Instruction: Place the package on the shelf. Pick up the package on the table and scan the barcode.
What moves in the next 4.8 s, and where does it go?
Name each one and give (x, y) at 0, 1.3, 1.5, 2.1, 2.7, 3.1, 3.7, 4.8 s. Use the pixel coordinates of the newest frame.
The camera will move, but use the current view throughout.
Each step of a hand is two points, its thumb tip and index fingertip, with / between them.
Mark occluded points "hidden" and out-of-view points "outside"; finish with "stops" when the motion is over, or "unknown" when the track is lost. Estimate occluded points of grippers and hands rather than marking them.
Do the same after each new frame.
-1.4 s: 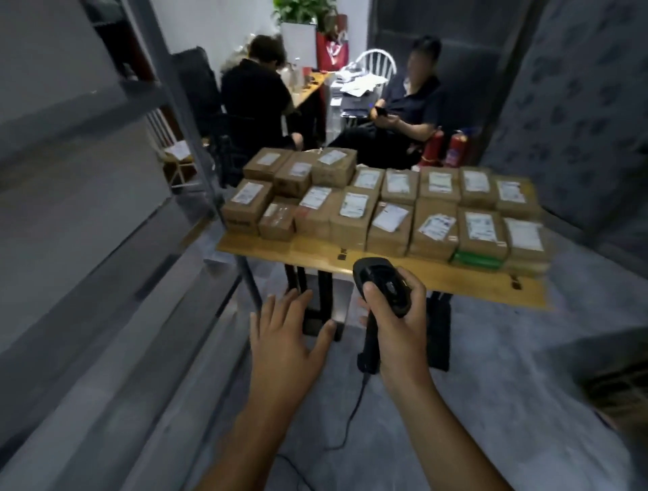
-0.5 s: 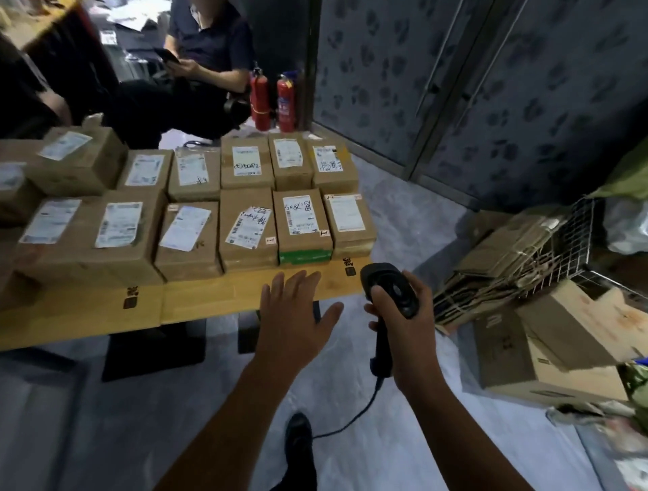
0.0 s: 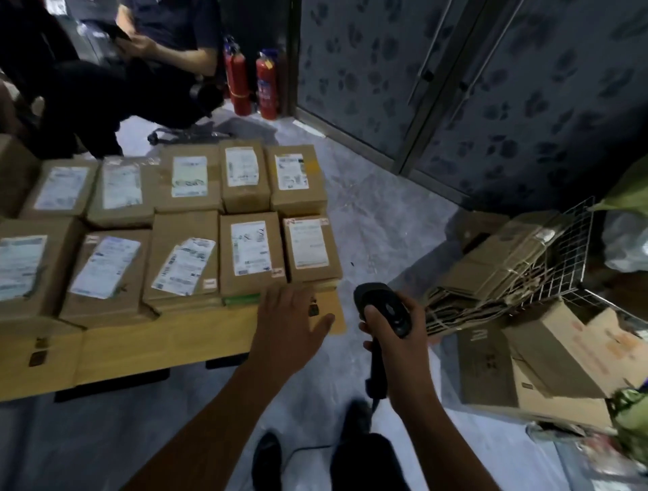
black corded barcode scanner: (382, 324) (368, 247) (366, 247) (372, 243) (393, 204) (378, 195) (330, 304) (296, 327)
small cardboard box marked 2-2: (311, 249) (324, 253) (326, 253) (331, 245) (329, 228) (282, 251) (207, 373) (232, 409)
left hand: (329, 314)/(311, 297) (342, 265)/(309, 245) (343, 267)/(294, 244) (355, 261)/(310, 233) (377, 235)/(310, 229) (342, 255)/(244, 271) (270, 366)/(151, 435) (280, 390)/(199, 453)
right hand: (369, 310)/(393, 292) (355, 237)/(365, 226) (355, 238)/(366, 228) (361, 235)/(368, 225) (383, 197)/(379, 181) (376, 186)/(342, 167) (307, 310)/(283, 282) (276, 336)/(259, 322)

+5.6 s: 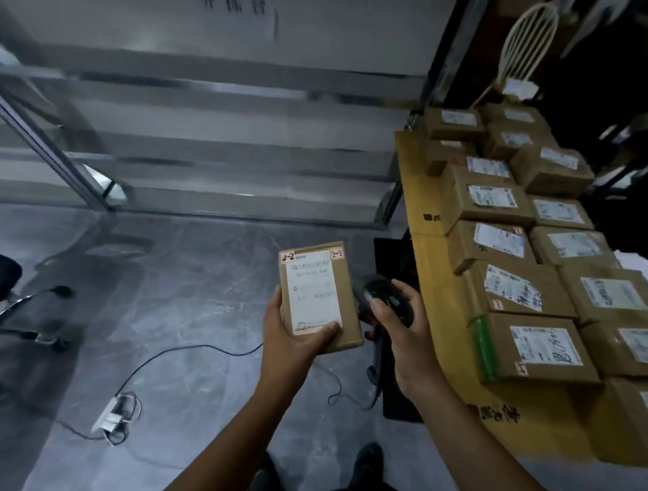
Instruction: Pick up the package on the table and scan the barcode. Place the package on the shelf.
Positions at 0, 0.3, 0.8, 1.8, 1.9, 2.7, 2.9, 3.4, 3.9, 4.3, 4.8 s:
black corded barcode scanner: (382, 316) (312, 257) (306, 55) outside outside outside outside outside (318, 11) (330, 104) (396, 215)
small cardboard box marked 2-2: (318, 298) (252, 238) (243, 41) outside outside outside outside outside outside hidden hidden
left hand: (340, 330)/(288, 285) (261, 270)/(215, 226) (250, 68)/(209, 40) outside outside outside outside outside (283, 12)/(282, 11) (311, 98)/(321, 100) (371, 174)/(387, 171)
right hand: (369, 299)/(388, 280) (294, 242)/(327, 219) (286, 29)/(325, 19) outside outside outside outside outside outside/(332, 1) (329, 89)/(350, 95) (404, 198)/(428, 215)

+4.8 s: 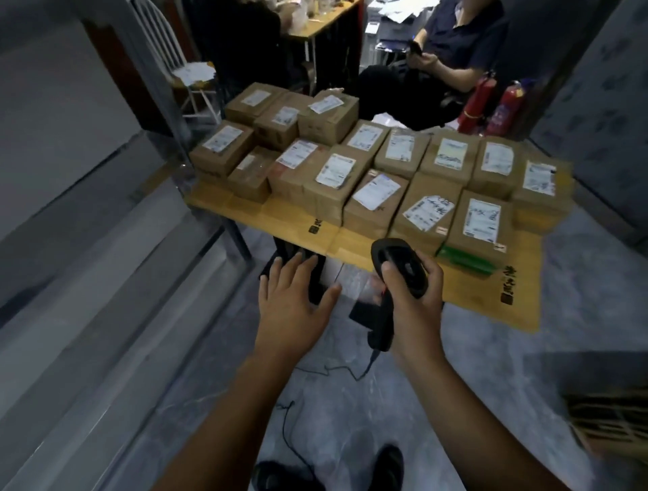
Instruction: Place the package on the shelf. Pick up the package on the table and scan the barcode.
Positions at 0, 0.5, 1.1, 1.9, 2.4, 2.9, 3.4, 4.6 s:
black corded barcode scanner: (395, 281) (570, 304) (566, 276) (579, 262) (580, 269) (576, 278) (616, 265) outside
cardboard box with green tape: (479, 232) (479, 232) (479, 232) (496, 230) (510, 252) (515, 252) (535, 236) (647, 136)
left hand: (336, 282)/(313, 255) (504, 288)/(466, 264) (512, 250)/(486, 238) (536, 252)/(512, 230) (536, 273)/(508, 236) (532, 276)/(509, 243) (563, 268)/(531, 232) outside
right hand: (386, 263)/(411, 250) (565, 284)/(595, 278) (555, 262)/(582, 254) (572, 251)/(581, 249) (570, 259)/(577, 252) (567, 264)/(584, 261) (608, 250)/(620, 241) outside

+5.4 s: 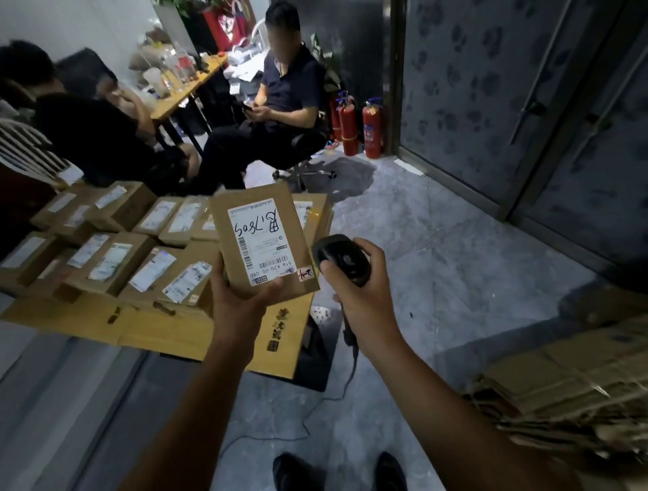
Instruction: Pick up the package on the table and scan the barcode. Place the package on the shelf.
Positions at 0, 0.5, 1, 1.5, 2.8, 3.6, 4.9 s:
black corded barcode scanner: (344, 273) (308, 338) outside outside outside outside outside
cardboard box with green tape: (263, 242) (255, 338) outside outside outside outside outside
left hand: (280, 286)/(233, 251) (265, 379)/(221, 350) outside outside outside outside outside
right hand: (325, 263)/(347, 241) (289, 329)/(309, 303) outside outside outside outside outside

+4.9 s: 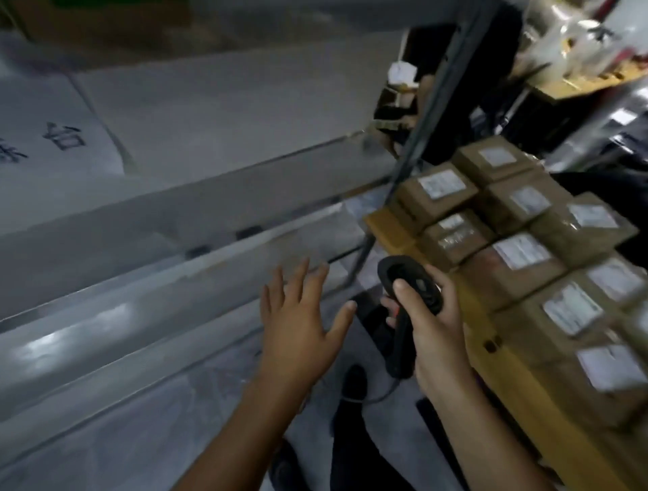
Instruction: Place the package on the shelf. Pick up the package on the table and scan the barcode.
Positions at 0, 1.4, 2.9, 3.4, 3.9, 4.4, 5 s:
black corded barcode scanner: (407, 302) outside outside outside outside outside hidden
left hand: (352, 303)/(325, 267) outside outside outside outside outside unknown
right hand: (397, 284)/(418, 265) outside outside outside outside outside unknown

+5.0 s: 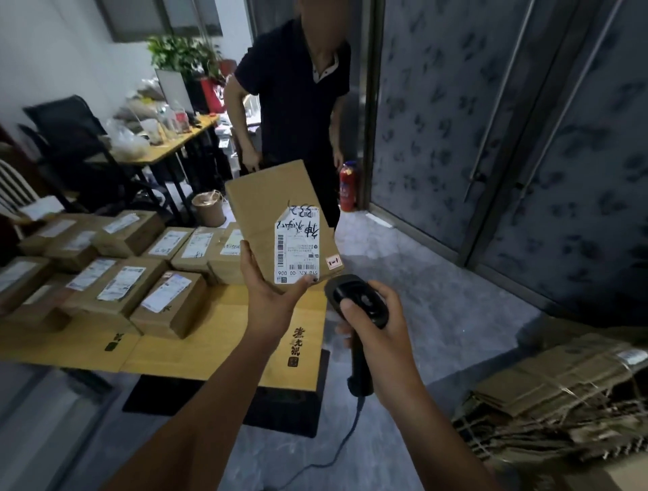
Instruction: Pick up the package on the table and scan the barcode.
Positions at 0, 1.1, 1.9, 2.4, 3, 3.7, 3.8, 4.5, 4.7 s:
black corded barcode scanner: (357, 319) (287, 355) (82, 374) outside outside outside outside outside outside
cardboard box with slanted label marked 1-1: (286, 227) (205, 328) outside outside outside outside outside outside outside
left hand: (311, 280)/(249, 239) (233, 388)/(174, 335) (40, 425)/outside outside outside outside outside outside outside
right hand: (345, 303)/(361, 285) (272, 343)/(298, 315) (57, 373)/(94, 334) outside outside outside outside outside outside

